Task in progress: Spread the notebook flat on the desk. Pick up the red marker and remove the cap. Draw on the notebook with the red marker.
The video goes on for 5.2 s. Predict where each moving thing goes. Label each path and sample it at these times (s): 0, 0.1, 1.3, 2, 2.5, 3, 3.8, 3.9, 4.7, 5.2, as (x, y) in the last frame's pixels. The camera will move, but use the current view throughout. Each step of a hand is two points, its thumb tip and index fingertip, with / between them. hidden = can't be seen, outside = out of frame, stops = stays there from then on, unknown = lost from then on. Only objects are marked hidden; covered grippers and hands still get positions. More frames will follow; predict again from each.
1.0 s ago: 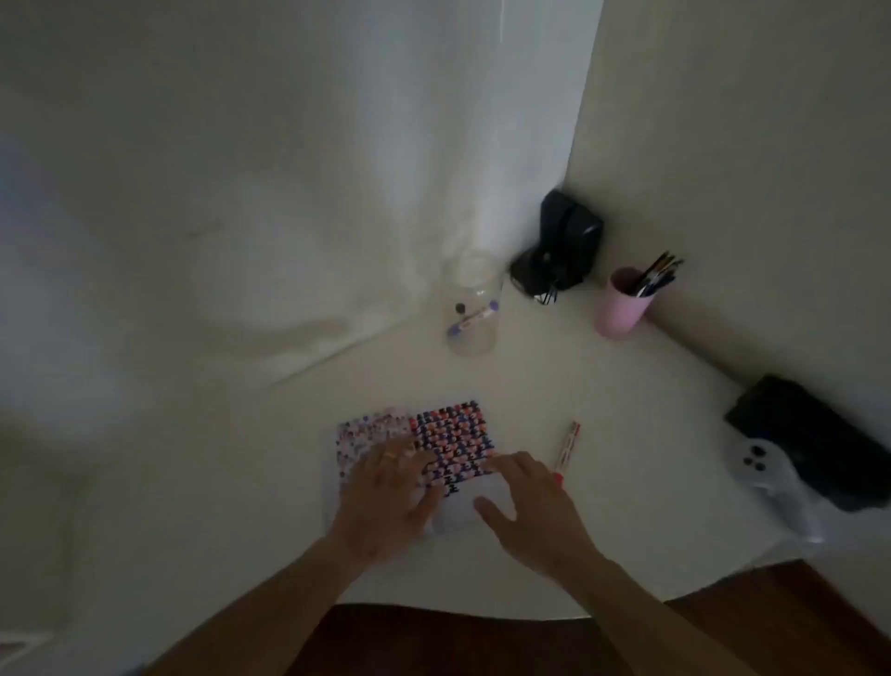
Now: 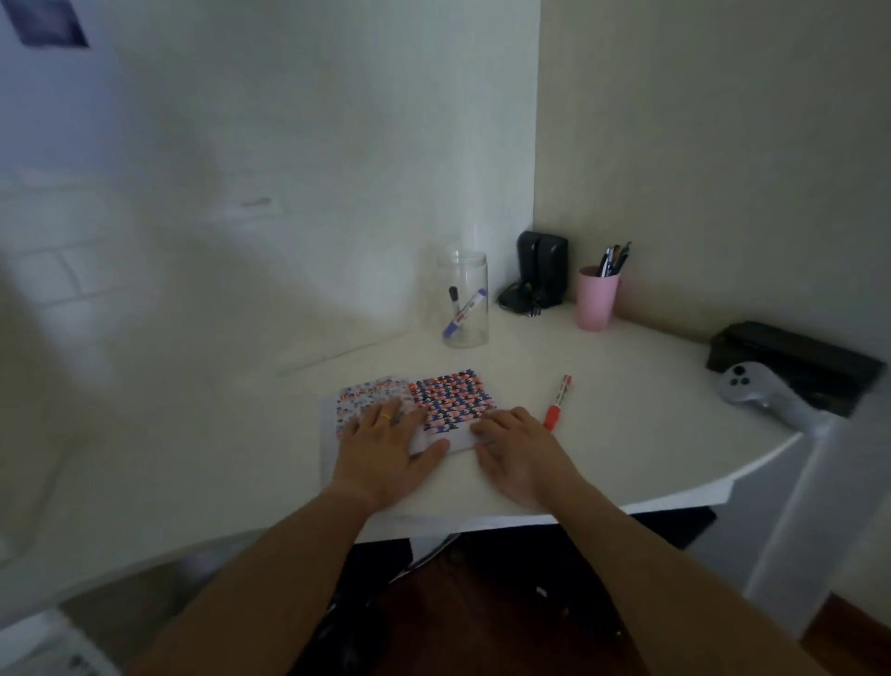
red marker: (560, 397) (560, 397) (456, 368) (477, 348) (527, 325) (517, 386) (511, 393) stops
red marker cap: (551, 417) (551, 417) (483, 378) (441, 363) (432, 368) (438, 398) stops
left hand: (444, 439)/(421, 409) (444, 439)/(413, 403) (423, 351)/(415, 355) (445, 363)/(438, 369) (424, 366)/(431, 374) (440, 396)/(440, 392) (441, 404)/(435, 397) stops
right hand: (483, 449)/(483, 441) (485, 443)/(486, 431) (451, 372)/(451, 371) (451, 347)/(448, 364) (498, 327)/(493, 322) (475, 399)/(473, 399) (470, 408)/(467, 407) stops

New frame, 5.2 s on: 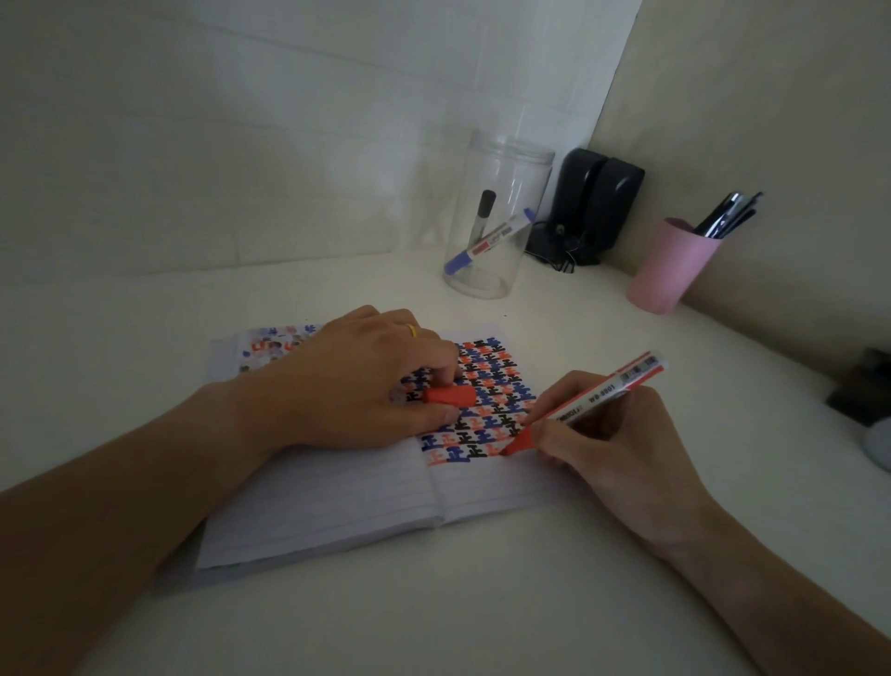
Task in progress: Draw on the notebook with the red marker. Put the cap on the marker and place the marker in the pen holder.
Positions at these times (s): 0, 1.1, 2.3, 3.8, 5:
red marker: (586, 403) (534, 301) (509, 296) (504, 182) (487, 232)
red marker cap: (450, 396) (417, 309) (449, 324) hidden (486, 250)
left hand: (466, 410)/(447, 387) (426, 307)/(428, 302) (463, 323)/(446, 337) (446, 330)/(444, 319) (444, 387)/(446, 362)
right hand: (522, 434)/(529, 431) (523, 304)/(514, 300) (533, 297)/(548, 254) (529, 127)/(523, 135) (504, 380)/(504, 367)

